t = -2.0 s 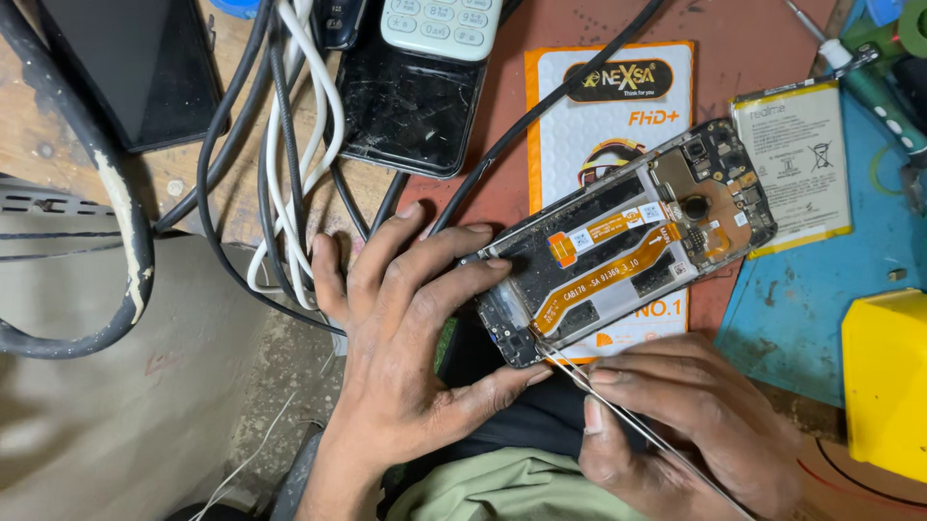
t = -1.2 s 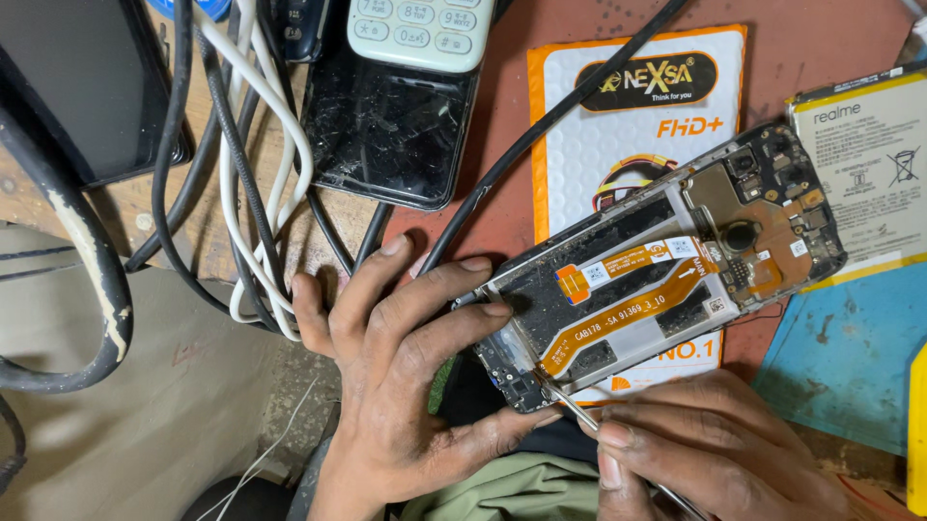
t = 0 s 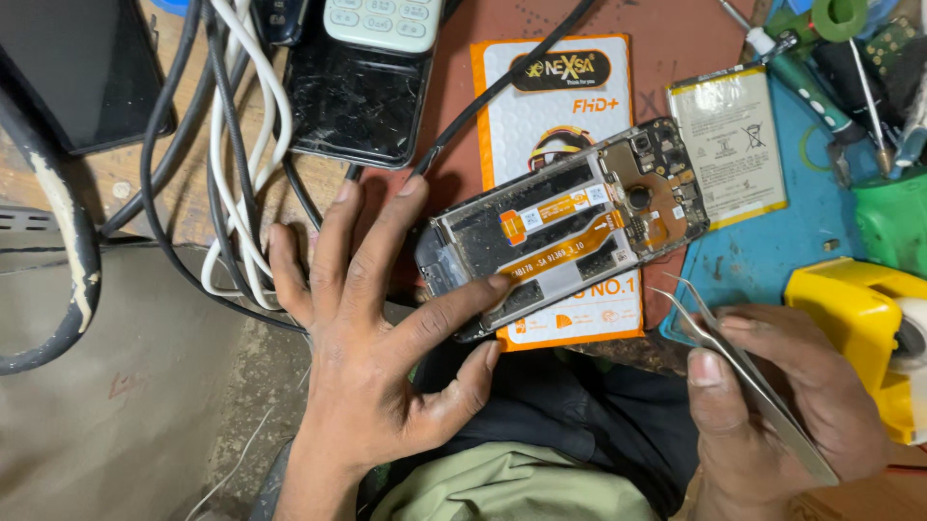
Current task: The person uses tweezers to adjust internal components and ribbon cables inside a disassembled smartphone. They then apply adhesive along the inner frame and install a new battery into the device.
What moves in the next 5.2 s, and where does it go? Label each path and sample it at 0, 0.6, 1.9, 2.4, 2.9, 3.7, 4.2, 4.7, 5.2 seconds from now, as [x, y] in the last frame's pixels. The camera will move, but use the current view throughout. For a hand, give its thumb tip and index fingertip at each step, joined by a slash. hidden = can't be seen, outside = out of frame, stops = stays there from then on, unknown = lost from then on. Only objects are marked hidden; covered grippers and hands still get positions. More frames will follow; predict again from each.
disassembled smartphone with orange ribbon cables: [562, 229] [561, 218] [567, 234] [562, 240] [558, 246] [554, 247] [552, 243] [556, 238] [550, 233]
curved metal tweezers: [749, 379] [739, 385] [809, 364] [737, 361] [724, 387] [804, 417] [727, 403] [762, 347] [733, 328]
left hand: [498, 346]/[496, 288] [580, 307]/[608, 273] [606, 312]/[577, 289] [586, 315]/[575, 292] [587, 318]/[567, 302] [602, 323]/[559, 304] [611, 319]/[557, 301] [608, 317]/[554, 296] [605, 309]/[551, 292]
right hand: [705, 352]/[735, 338] [701, 356]/[738, 335] [651, 321]/[731, 351] [648, 326]/[670, 365] [637, 351]/[654, 377] [738, 440]/[769, 366] [704, 381]/[737, 353] [684, 322]/[723, 314] [656, 307]/[706, 303]

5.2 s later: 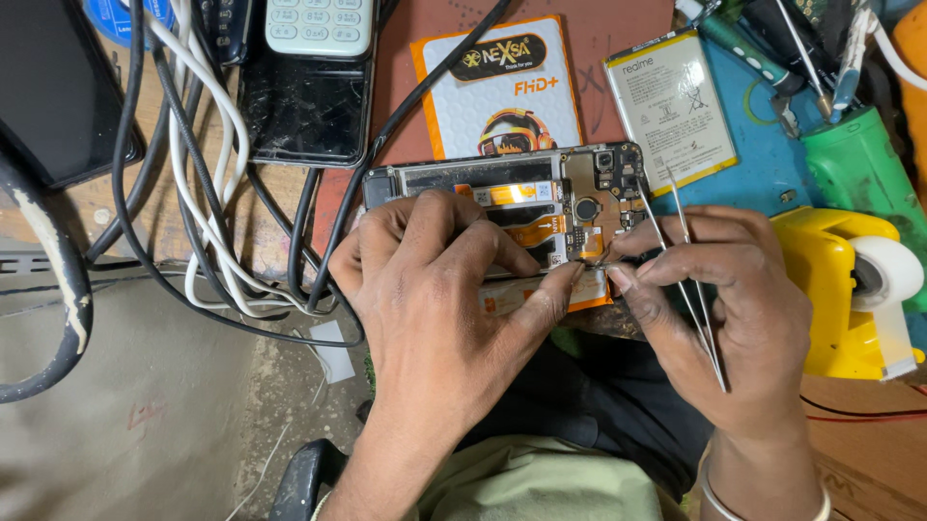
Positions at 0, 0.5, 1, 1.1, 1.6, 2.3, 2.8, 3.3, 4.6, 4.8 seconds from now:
curved metal tweezers: [687, 281] [784, 297] [718, 356] [715, 355] [702, 368] [733, 356] [737, 289] [755, 293] [732, 299] [728, 300]
left hand: [566, 279]/[514, 269] [564, 277]/[512, 268] [567, 280]/[515, 270] [568, 283]/[516, 270] [571, 287]/[527, 268] [592, 280]/[588, 256] [598, 286]/[594, 256] [587, 295]/[593, 252] [585, 274]/[574, 255] [584, 279]/[570, 260]
right hand: [617, 273]/[655, 259] [757, 308]/[777, 261] [645, 322]/[673, 306] [642, 310]/[670, 297] [626, 317]/[653, 311] [655, 310]/[699, 297] [643, 273]/[704, 263] [656, 282]/[716, 260] [656, 294]/[710, 266] [648, 297]/[706, 266]

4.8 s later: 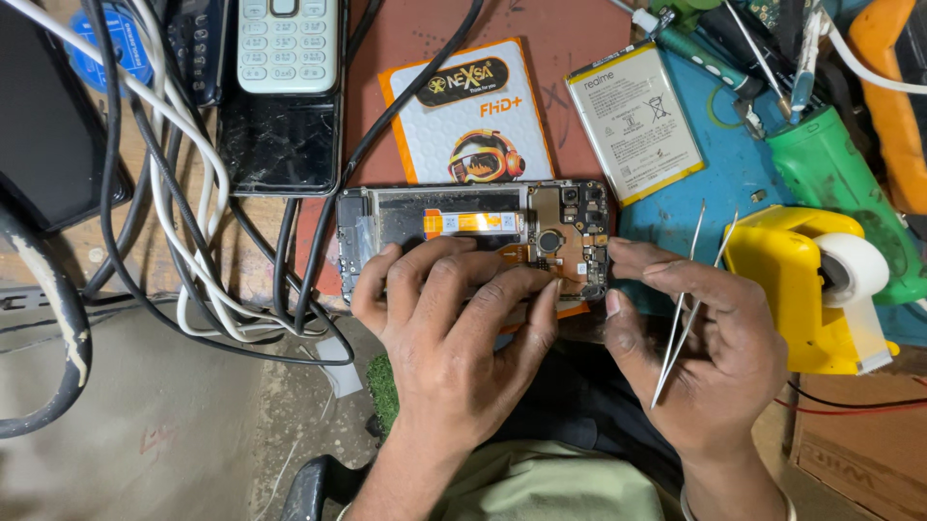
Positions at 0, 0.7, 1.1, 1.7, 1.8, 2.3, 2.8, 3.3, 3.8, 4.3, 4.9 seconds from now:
curved metal tweezers: [688, 304] [680, 310] [684, 307] [699, 341] [701, 340] [769, 377] [728, 323] [717, 293] [709, 286] [697, 271] [651, 261]
left hand: [550, 291]/[532, 274] [546, 303]/[529, 286] [550, 305]/[535, 283] [527, 336]/[414, 275] [478, 312]/[289, 256] [467, 309]/[276, 243] [577, 322]/[558, 275] [557, 292]/[550, 270] [564, 280]/[550, 270] [564, 284]/[549, 264] [558, 280]/[546, 263]
right hand: [616, 304]/[665, 272] [610, 309]/[654, 278] [609, 306]/[657, 274] [591, 325]/[650, 312] [590, 331]/[650, 320] [602, 336]/[694, 338] [631, 307]/[692, 296] [654, 268]/[699, 255] [653, 266]/[684, 237] [703, 310]/[666, 226] [642, 294]/[642, 231]

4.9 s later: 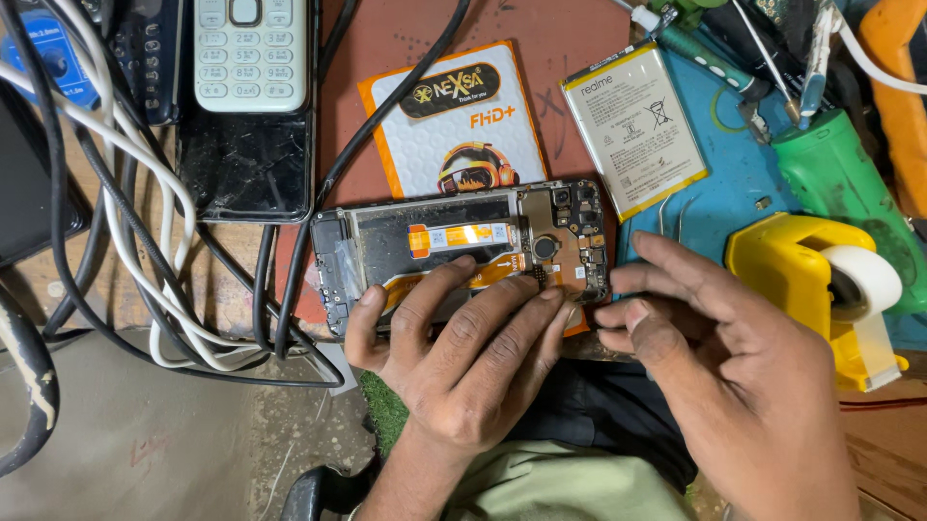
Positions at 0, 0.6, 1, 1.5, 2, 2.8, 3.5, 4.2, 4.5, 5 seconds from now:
disassembled smartphone with orange ribbon cables: [461, 258] [464, 259] [464, 258] [463, 256] [464, 253] [471, 249] [469, 243] stops
left hand: [558, 307]/[545, 293] [565, 323]/[546, 304] [568, 321]/[545, 302] [568, 323]/[543, 300] [563, 322]/[543, 299] [561, 313]/[542, 291] [565, 308]/[542, 293] [562, 307]/[537, 293] stops
right hand: [645, 318]/[643, 248] [641, 325]/[615, 260] [632, 300]/[613, 251] [627, 293]/[604, 251] [626, 288]/[614, 247] [627, 287]/[608, 243] [631, 266]/[612, 233] [629, 262]/[604, 231] stops

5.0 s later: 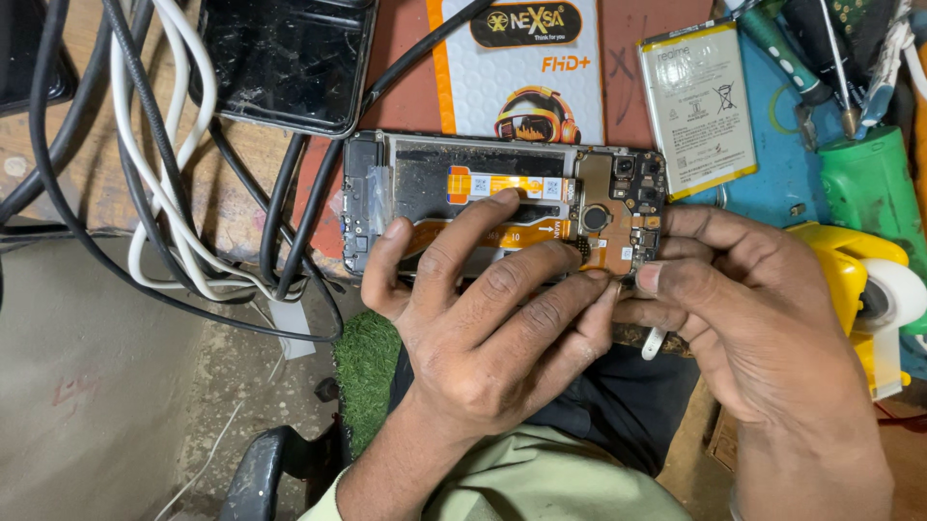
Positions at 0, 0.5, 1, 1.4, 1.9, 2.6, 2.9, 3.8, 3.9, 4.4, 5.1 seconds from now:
left hand: [611, 293]/[590, 281] [606, 299]/[592, 279] [600, 300]/[589, 283] [600, 300]/[591, 284] [611, 296]/[589, 283] [611, 291]/[591, 278] [607, 289]/[596, 271] [607, 295]/[600, 279] [605, 293]/[602, 277] [613, 295]/[614, 278] [610, 299]/[608, 289]

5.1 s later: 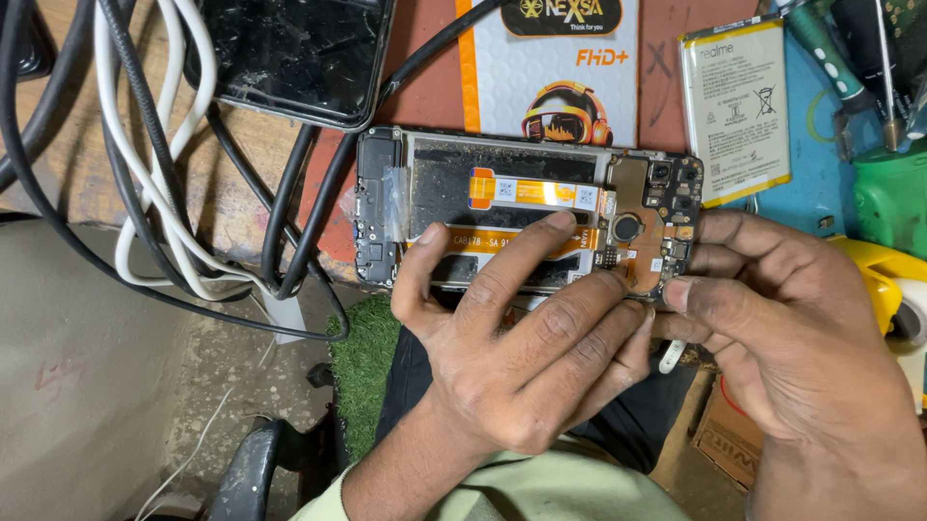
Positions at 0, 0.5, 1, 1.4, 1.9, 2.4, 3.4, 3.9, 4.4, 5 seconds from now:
disassembled smartphone with orange ribbon cables: [527, 217] [529, 217] [529, 217] [531, 216] [533, 217] [531, 217] [535, 220] [547, 232] [588, 253] [635, 435]
left hand: [636, 316]/[636, 306] [635, 310]/[635, 298] [637, 308]/[633, 300] [640, 309]/[638, 296] [636, 313]/[639, 298] [649, 312]/[636, 303] [640, 332]/[652, 295] [657, 355]/[639, 303] [476, 372]/[417, 238] [676, 381]/[663, 313]
right hand: [692, 287]/[671, 239] [695, 279]/[686, 235] [696, 284]/[684, 236] [691, 282]/[682, 235] [693, 285]/[679, 238] [695, 278]/[681, 233] [740, 285]/[688, 245] [726, 321]/[696, 247] [807, 281]/[752, 226] [763, 303]/[729, 224]

